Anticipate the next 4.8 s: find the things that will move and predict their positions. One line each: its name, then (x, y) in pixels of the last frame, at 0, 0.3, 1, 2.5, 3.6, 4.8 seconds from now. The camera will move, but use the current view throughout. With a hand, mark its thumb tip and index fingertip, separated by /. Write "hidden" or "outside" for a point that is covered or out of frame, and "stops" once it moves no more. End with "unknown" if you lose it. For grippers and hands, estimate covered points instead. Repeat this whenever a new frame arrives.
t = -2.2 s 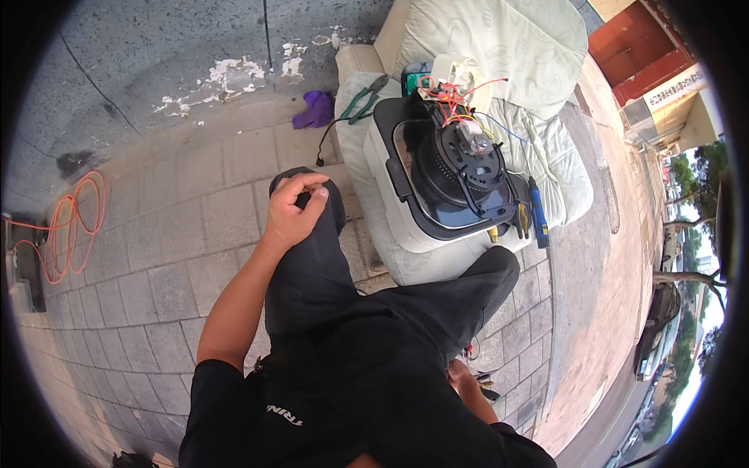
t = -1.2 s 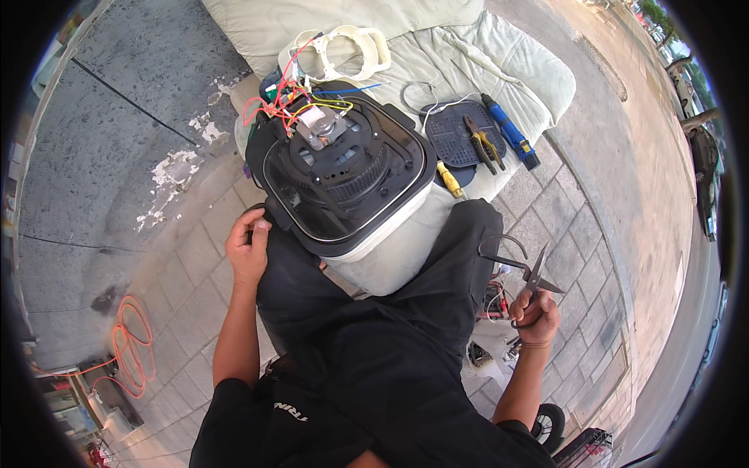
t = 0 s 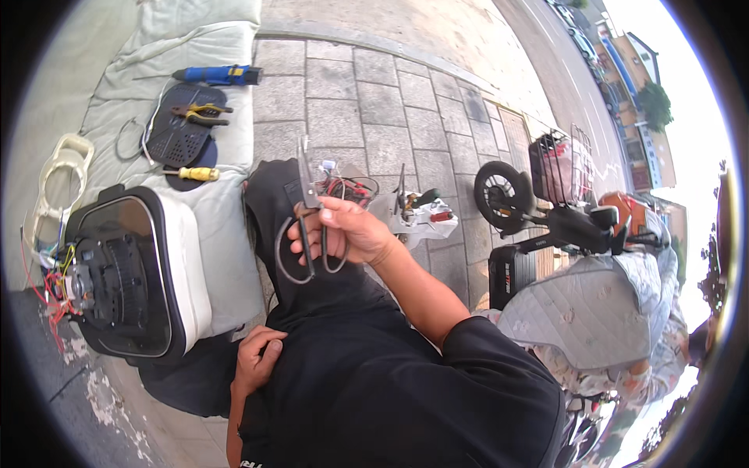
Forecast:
large black metal scissors: (309, 213) (329, 239) (334, 216) (337, 218) (341, 215) (341, 212)
left hand: (282, 343)/(281, 334) (271, 332)/(275, 326) (378, 358)/(363, 312) (607, 338)/(633, 300) (425, 333)/(408, 310) (267, 299)/(269, 304)
right hand: (325, 212)/(298, 210) (340, 241)/(315, 230) (335, 228)/(320, 219) (340, 228)/(324, 221) (344, 225)/(328, 216) (343, 224)/(332, 218)

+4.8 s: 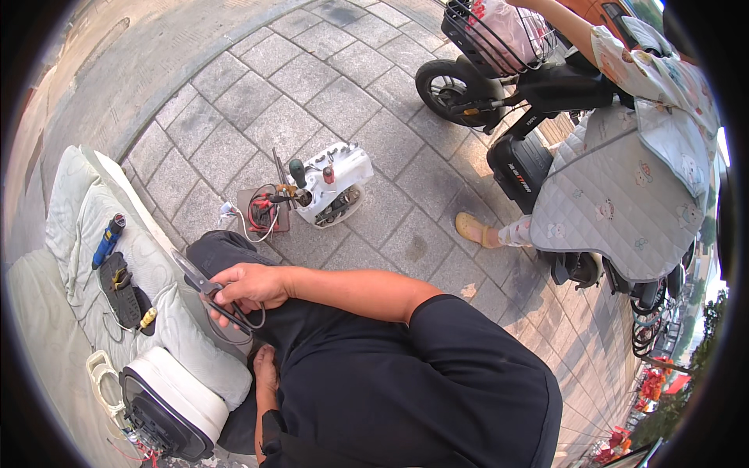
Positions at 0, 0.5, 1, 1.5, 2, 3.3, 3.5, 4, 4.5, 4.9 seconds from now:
large black metal scissors: (211, 291) (213, 291) (211, 292) (211, 292) (210, 294) (300, 236) (331, 220) (321, 196) (297, 192) (298, 187)
left hand: (271, 347)/(274, 350) (270, 345)/(273, 349) (268, 344)/(273, 346) (267, 344)/(273, 346) (266, 345)/(272, 345) (281, 345)/(287, 343) (283, 344)/(288, 341) (284, 343)/(286, 339) (285, 341)/(285, 335) (283, 339)/(282, 333)
right hand: (219, 300)/(209, 302) (219, 300)/(208, 301) (218, 301)/(208, 302) (217, 300)/(206, 302) (217, 301)/(204, 303) (309, 255)/(291, 238) (358, 241)/(345, 223) (351, 196)/(344, 190) (305, 187)/(304, 184) (310, 189)/(306, 179)

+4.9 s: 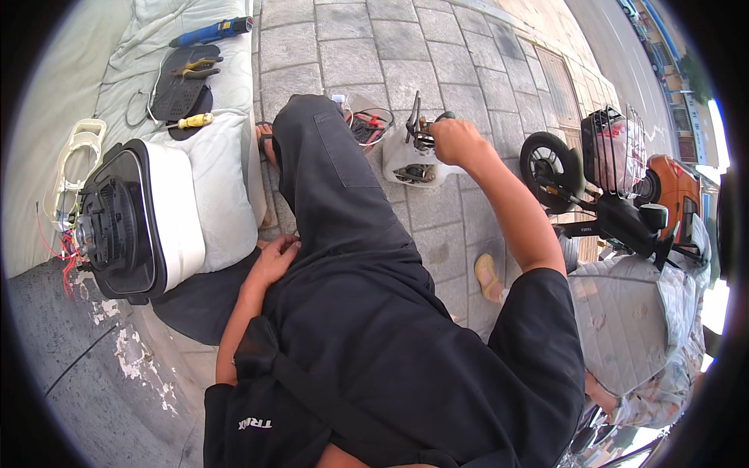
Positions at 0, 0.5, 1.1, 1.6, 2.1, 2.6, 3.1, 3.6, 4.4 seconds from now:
left hand: (298, 244)/(296, 240) (196, 360)/(201, 341) (279, 349)/(291, 335) (232, 342)/(248, 329) (248, 376)/(232, 362) (247, 398)/(253, 383) (240, 393)/(247, 384) (262, 391)/(257, 383) (267, 392)/(264, 385)
right hand: (436, 144)/(436, 135) (289, 218)/(288, 210) (341, 286)/(347, 285) (320, 315)/(323, 305) (257, 335)/(255, 322) (248, 370)/(243, 364) (248, 380)/(247, 370) (248, 380)/(245, 368) (246, 389)/(243, 373)

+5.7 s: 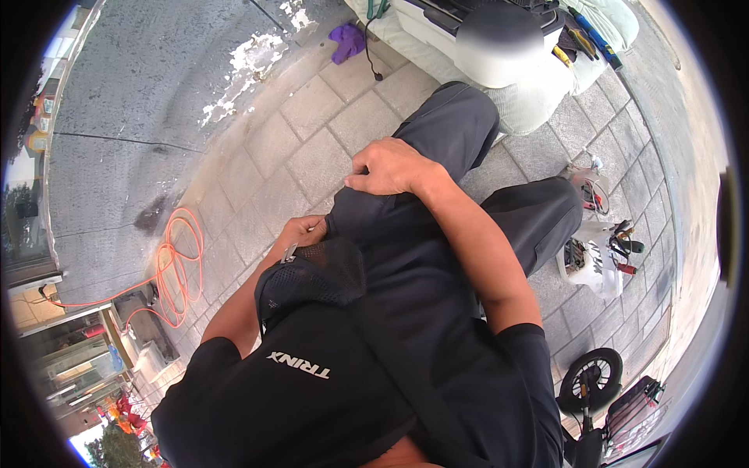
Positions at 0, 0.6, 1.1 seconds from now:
right hand: (353, 182)/(364, 177) (345, 176)/(356, 171) (343, 165)/(352, 161)

